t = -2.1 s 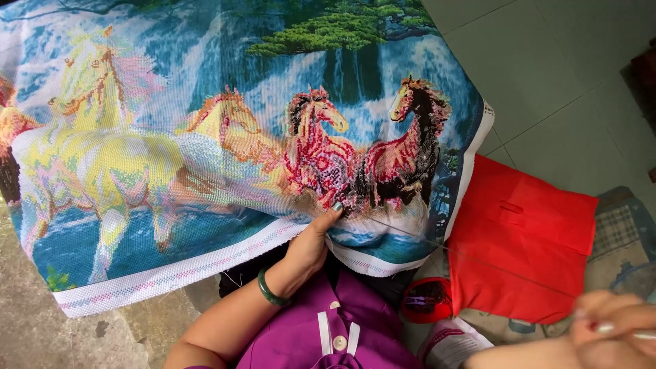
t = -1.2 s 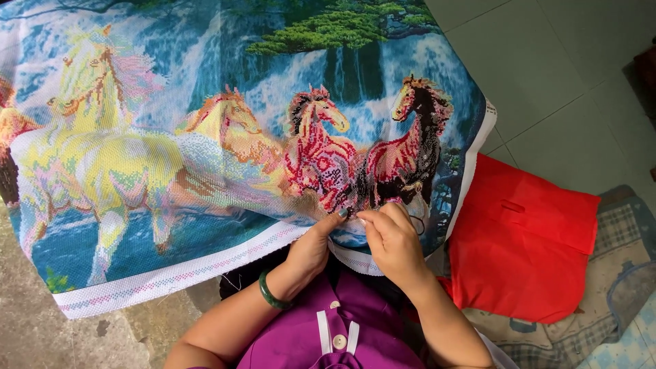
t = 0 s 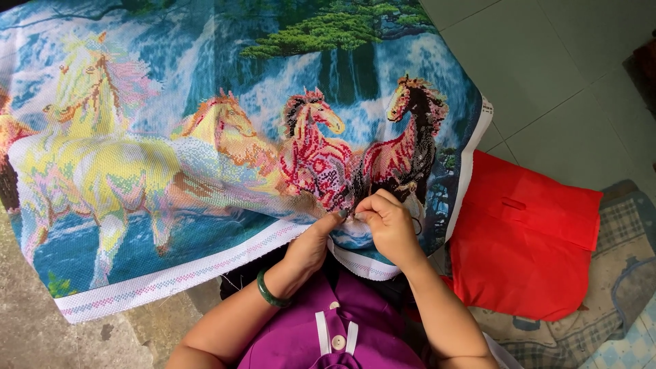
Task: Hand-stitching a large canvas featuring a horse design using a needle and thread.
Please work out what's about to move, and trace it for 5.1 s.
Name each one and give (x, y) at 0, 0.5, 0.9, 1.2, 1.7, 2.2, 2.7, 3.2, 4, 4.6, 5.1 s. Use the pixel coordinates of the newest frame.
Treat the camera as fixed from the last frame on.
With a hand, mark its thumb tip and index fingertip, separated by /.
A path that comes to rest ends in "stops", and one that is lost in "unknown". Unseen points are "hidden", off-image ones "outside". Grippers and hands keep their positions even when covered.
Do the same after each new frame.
sewing needle: (352, 215) (350, 217) (347, 219) (344, 211) (358, 214) (371, 217) (386, 220) (348, 215) stops
black embroidery thread: (416, 221) (411, 209) (412, 208) (413, 224) (424, 247) (398, 233) (369, 218) (413, 209) stops
left hand: (353, 210)/(349, 208) (353, 205)/(348, 200) (371, 204)/(353, 206) (351, 209)/(346, 201) (338, 214)/(348, 202) (347, 202)/(329, 213) (366, 196)/(342, 209) (365, 197)/(344, 206) (358, 203)/(346, 205) (352, 202)/(345, 200) (348, 212)/(350, 204)
right hand: (357, 211)/(357, 215) (354, 211)/(355, 216) (348, 215)/(355, 206) (350, 215)/(340, 222) (580, 318)/(578, 309) unknown

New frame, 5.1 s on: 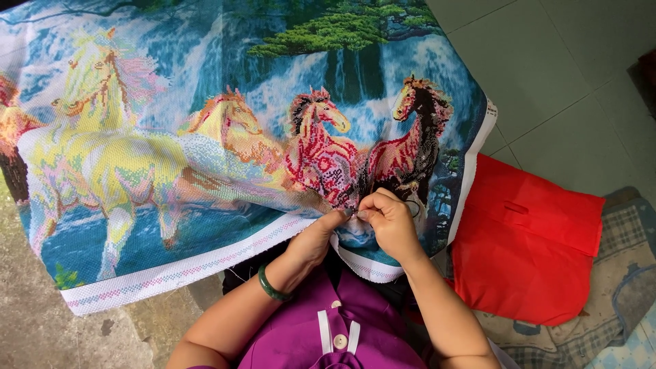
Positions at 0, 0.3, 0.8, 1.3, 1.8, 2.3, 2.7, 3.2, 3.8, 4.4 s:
black embroidery thread: (415, 208) (413, 206) (365, 224) (448, 268) (358, 216) (347, 236) (345, 236) (344, 236) (345, 243) (346, 245)
left hand: (351, 209)/(354, 202) (355, 208)/(351, 206) (343, 209)/(352, 199) (346, 204)/(354, 191) (370, 214)/(359, 215) (350, 207)/(351, 224) (348, 205)/(351, 219) (347, 198)/(347, 218) (347, 200)/(344, 213) (346, 199)/(344, 207)
right hand: (358, 210)/(358, 212) (352, 211)/(358, 190) (458, 311)/(471, 299) outside (369, 228)/(366, 224) (354, 220)/(353, 219) (352, 218)/(352, 217) (353, 216)/(354, 216) (347, 218)/(346, 221) (349, 217)/(347, 222)

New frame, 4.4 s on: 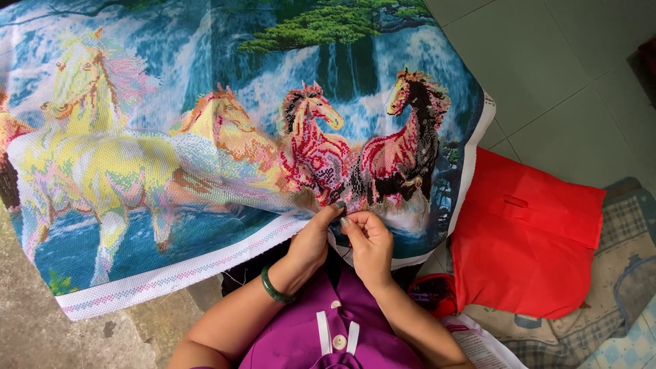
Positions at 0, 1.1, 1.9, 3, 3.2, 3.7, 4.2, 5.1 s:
sewing needle: (342, 213) (342, 212) hidden hidden hidden hidden hidden (362, 206)
black embroidery thread: (343, 245) (343, 244) (461, 245) (478, 253) (450, 243) (455, 245) (422, 235) (355, 215)
left hand: (342, 199)/(340, 206) (343, 199)/(343, 210) (328, 204)/(341, 193) (337, 209)/(349, 198) (337, 210)/(348, 199) (336, 208)/(348, 198) (335, 206)/(343, 196) (338, 227)/(343, 214)
right hand: (346, 217)/(344, 222) (345, 213)/(350, 217) (649, 365)/(618, 337) outside (631, 264)/(599, 237) (627, 272)/(626, 274) unknown

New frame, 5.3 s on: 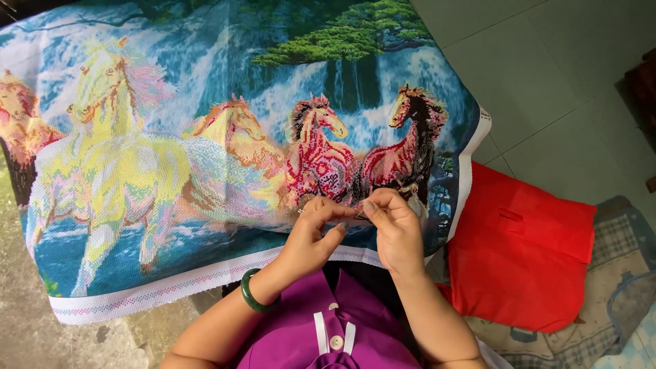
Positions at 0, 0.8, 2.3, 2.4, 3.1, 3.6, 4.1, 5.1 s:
sewing needle: (360, 208) (345, 218) (353, 220) (353, 220) (348, 228) (365, 222) (392, 250) (337, 189)
black embroidery thread: (357, 216) (345, 222) (350, 230) (350, 230) (345, 237) (340, 228) (336, 259) (290, 215)
left hand: (345, 224)/(355, 211) (345, 230)/(347, 228) (348, 237)/(350, 235) (349, 238)/(350, 236) (344, 243)/(344, 244) (308, 232)/(310, 229) (231, 240)/(231, 241) (203, 279)/(182, 273)
right hand: (367, 203)/(366, 206) (350, 215)/(352, 220) (356, 213)/(359, 228) (356, 214)/(358, 228) (346, 224)/(354, 237) (366, 217)/(369, 230) (396, 238)/(391, 251) (341, 194)/(345, 197)

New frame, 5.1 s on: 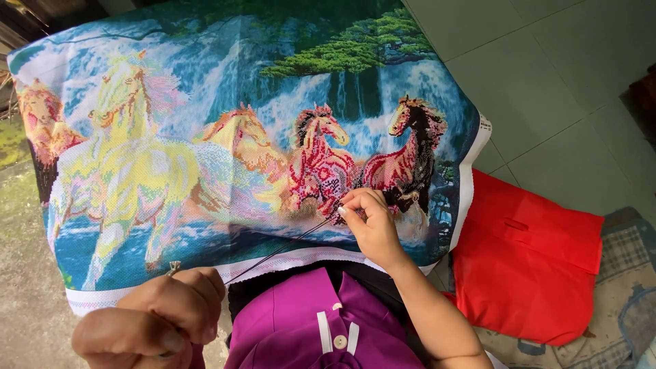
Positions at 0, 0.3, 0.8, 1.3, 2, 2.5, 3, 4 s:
sewing needle: (339, 206) (340, 211) (364, 196) (360, 210) (345, 219) (343, 222) (341, 222) (356, 194)
black embroidery thread: (282, 249) (280, 255) (286, 249) (236, 213) (241, 218) (242, 218) (239, 218) (319, 227)
left hand: (179, 350)/(166, 341) (195, 361)/(187, 352) (235, 349)/(233, 330) (315, 241)/(311, 236) (329, 228)/(332, 216) (333, 226)/(337, 222) (302, 219)/(305, 229) (288, 230)/(285, 222)
right hand: (344, 210)/(347, 214) (347, 213)/(345, 215) (377, 197)/(377, 201) (373, 209)/(372, 210) (358, 217)/(358, 221) (348, 223)/(350, 227) (346, 222)/(349, 231) (359, 198)/(361, 211)

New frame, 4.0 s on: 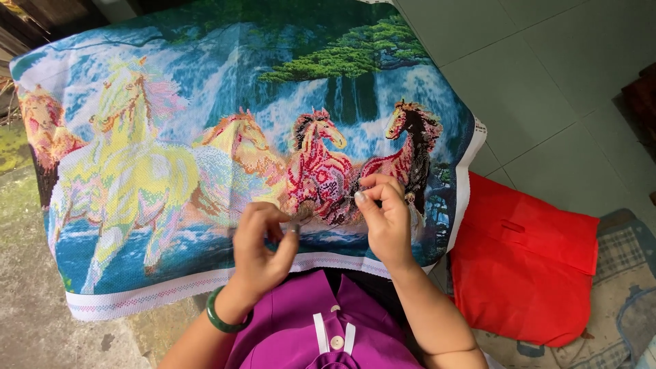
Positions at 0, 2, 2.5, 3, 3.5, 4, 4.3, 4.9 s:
sewing needle: (357, 191) (346, 162) (343, 160) (255, 222) (273, 213) (291, 230) (308, 236) (289, 264)
black embroidery thread: (320, 222) hidden hidden (258, 256) (249, 209) (186, 246) (203, 250) (215, 228)
right hand: (360, 194)/(362, 207) (357, 162)/(353, 171) (359, 157)/(355, 164) (312, 216)/(316, 223) (276, 219)/(282, 222) (310, 237)/(314, 246) (327, 248)/(332, 256) (298, 270)/(302, 278)

